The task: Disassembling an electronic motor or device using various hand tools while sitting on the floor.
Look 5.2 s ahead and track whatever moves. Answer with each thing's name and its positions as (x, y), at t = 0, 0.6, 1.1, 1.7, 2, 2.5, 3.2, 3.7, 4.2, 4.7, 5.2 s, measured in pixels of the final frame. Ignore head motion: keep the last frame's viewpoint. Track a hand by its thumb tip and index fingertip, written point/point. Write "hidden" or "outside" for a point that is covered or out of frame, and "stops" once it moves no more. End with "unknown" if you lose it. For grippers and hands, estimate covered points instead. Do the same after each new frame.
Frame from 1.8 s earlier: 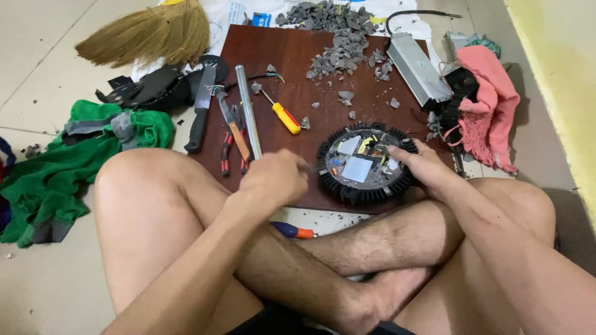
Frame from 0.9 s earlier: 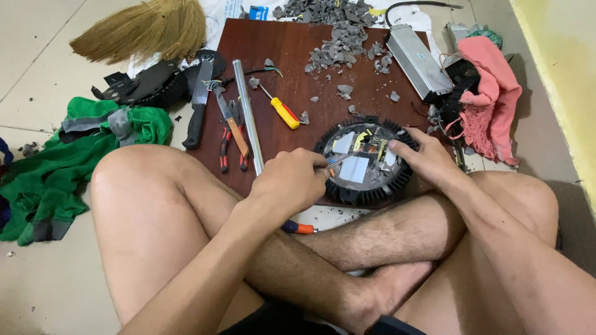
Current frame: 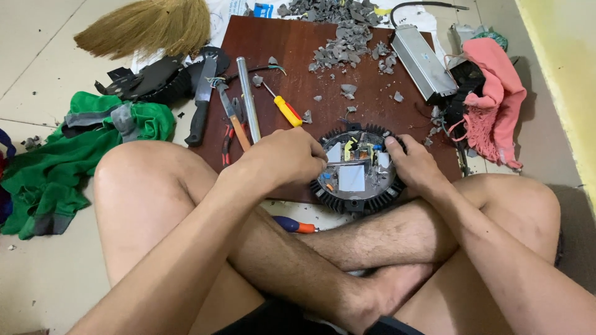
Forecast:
round black finned housing with circuit board: (358, 167) (356, 166) (354, 165) (347, 170) (350, 170) (314, 156) (353, 166) (356, 170) stops
long screwdriver with translucent blue handle: (328, 165) (318, 164) (315, 181) (315, 175) (322, 163) (334, 173) (349, 185) (342, 171) (344, 172) (353, 181) (362, 191)
left hand: (315, 164)/(326, 164) (308, 168)/(318, 163) (309, 188)/(317, 179) (307, 177)/(314, 175) (306, 167)/(318, 163) (386, 161)/(380, 162) (335, 213)/(340, 199) (331, 176)/(342, 178) (329, 178)/(335, 179) (334, 179)/(344, 185) (339, 207)/(355, 205)
right hand: (386, 137)/(392, 137) (383, 145)/(388, 139) (365, 168)/(370, 164) (363, 180)/(364, 176) (358, 187)/(361, 184) (363, 181)/(366, 186) (362, 181)/(360, 173) (397, 144)/(409, 139) (379, 132)/(385, 163) (390, 135)/(398, 160) (392, 136)/(402, 155)

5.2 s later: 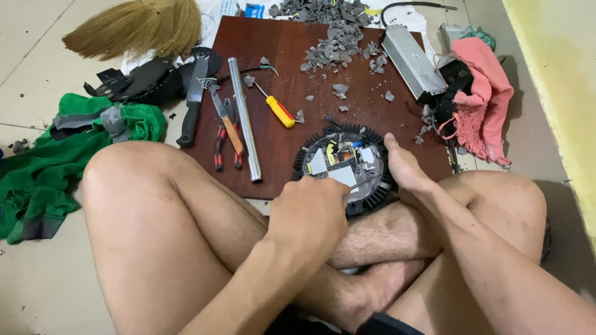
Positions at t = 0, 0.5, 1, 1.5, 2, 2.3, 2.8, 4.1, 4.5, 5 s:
round black finned housing with circuit board: (345, 169) (343, 167) (346, 169) (359, 162) (362, 160) (360, 160) (361, 162) (361, 156) (363, 154) (365, 152)
long screwdriver with translucent blue handle: (351, 188) (358, 190) (365, 199) (382, 189) (383, 192) (366, 196) (359, 202) (306, 175) (312, 172) (322, 157)
left hand: (329, 204)/(345, 202) (338, 220)/(348, 210) (362, 237)/(364, 219) (377, 223)/(375, 196) (382, 203)/(389, 200) (348, 228)/(362, 198) (349, 218)/(358, 203) (303, 181)/(310, 172) (304, 176)/(313, 173) (325, 141)/(324, 144)
right hand: (382, 133)/(393, 151) (358, 124)/(364, 124) (367, 129)/(371, 130) (397, 135)/(391, 147) (398, 127)/(406, 147) (404, 136)/(400, 140) (389, 170)/(386, 159) (381, 129)/(397, 120) (393, 131)/(409, 138) (396, 109)/(401, 120)

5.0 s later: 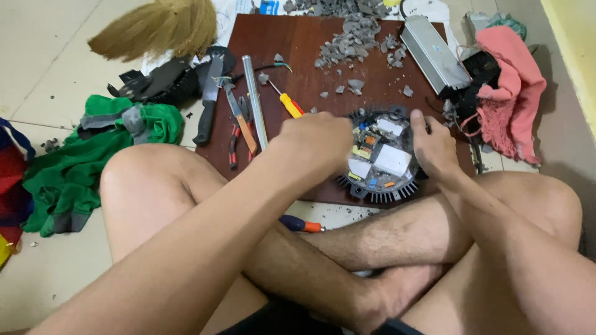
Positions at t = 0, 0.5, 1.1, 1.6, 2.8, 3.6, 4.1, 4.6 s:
long screwdriver with translucent blue handle: (336, 158) (347, 144) hidden hidden hidden hidden (345, 180) (332, 184)
left hand: (339, 142)/(338, 145) (325, 138)/(332, 128) (367, 158)/(367, 166) (348, 164)/(349, 172) (356, 201)/(359, 187) (391, 150)/(386, 152) (330, 212)/(340, 183) (329, 196)/(322, 196)
right hand: (415, 108)/(420, 119) (411, 113)/(414, 118) (405, 108)/(410, 113) (410, 107)/(416, 113) (405, 108)/(407, 120) (408, 109)/(409, 115) (405, 110)/(408, 120) (413, 102)/(420, 110)

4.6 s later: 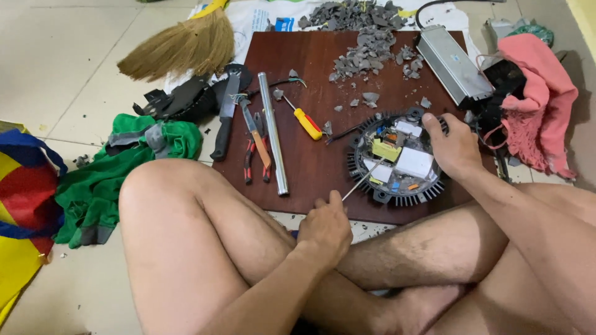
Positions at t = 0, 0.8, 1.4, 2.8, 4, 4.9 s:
long screwdriver with translucent blue handle: (345, 197) (345, 192) (341, 161) (364, 193) (361, 183) hidden
small copper-coil transformer with yellow tape: (386, 147) (386, 147) (386, 147) (379, 150) (381, 135) (393, 128)
left hand: (342, 210)/(335, 210) (333, 228)/(333, 208) (337, 165)/(326, 163) (363, 197)/(350, 211) (358, 189)/(351, 202) (375, 150)/(366, 144)
right hand: (428, 114)/(436, 120) (433, 110)/(445, 114) (421, 122)/(436, 112) (382, 153)/(418, 104) (382, 153)/(402, 100) (404, 153)/(412, 107)

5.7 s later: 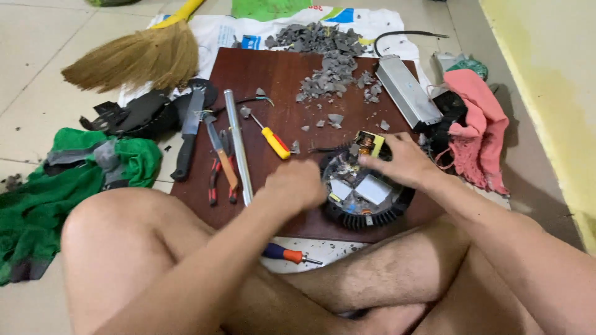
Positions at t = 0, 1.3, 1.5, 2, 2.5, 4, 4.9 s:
long screwdriver with translucent blue handle: hidden (265, 234) (292, 222) stops
small copper-coil transformer with yellow tape: (368, 146) (342, 175) (325, 202) (323, 210) (334, 204) (329, 211) (320, 223)
left hand: (321, 191)/(309, 186) (296, 211)/(287, 208) (313, 217)/(311, 187) (312, 217)/(307, 210) (308, 214)/(307, 206) (325, 222)/(326, 200) (323, 236)/(321, 214)
right hand: (356, 159)/(379, 139) (354, 175)/(349, 172) (333, 199)/(335, 189) (329, 208)/(327, 201) (348, 198)/(346, 192) (341, 200)/(342, 208) (325, 214)/(331, 224)

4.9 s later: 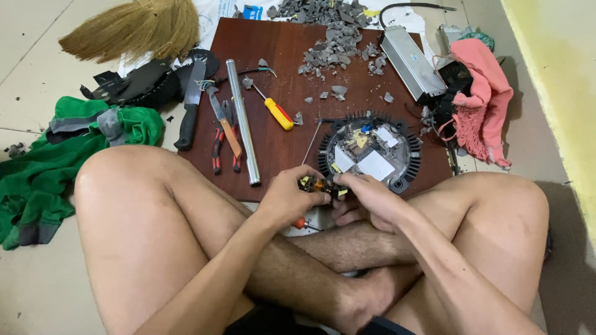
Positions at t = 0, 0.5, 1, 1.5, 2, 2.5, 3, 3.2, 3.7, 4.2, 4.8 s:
small copper-coil transformer with yellow tape: (322, 186) (327, 170) (302, 154) (287, 133) (306, 149) (338, 162) (341, 161) (337, 159) (363, 160) (371, 162) (342, 159)
left hand: (326, 198)/(324, 178) (331, 162)/(326, 156) (294, 138)/(307, 152) (277, 122)/(287, 128) (296, 127)/(305, 146) (331, 152)/(323, 149) (336, 166)/(336, 147) (339, 166)/(340, 152) (362, 173)/(359, 156) (384, 162)/(372, 160) (363, 152)/(348, 153)
right hand: (328, 176)/(333, 188) (352, 161)/(352, 174) (330, 160)/(328, 173) (322, 178)/(310, 188) (329, 148)/(331, 153) (344, 152)/(340, 155) (346, 165)/(343, 176) (341, 156)/(354, 174) (366, 161)/(371, 173) (390, 158)/(388, 165) (393, 149)/(389, 158)

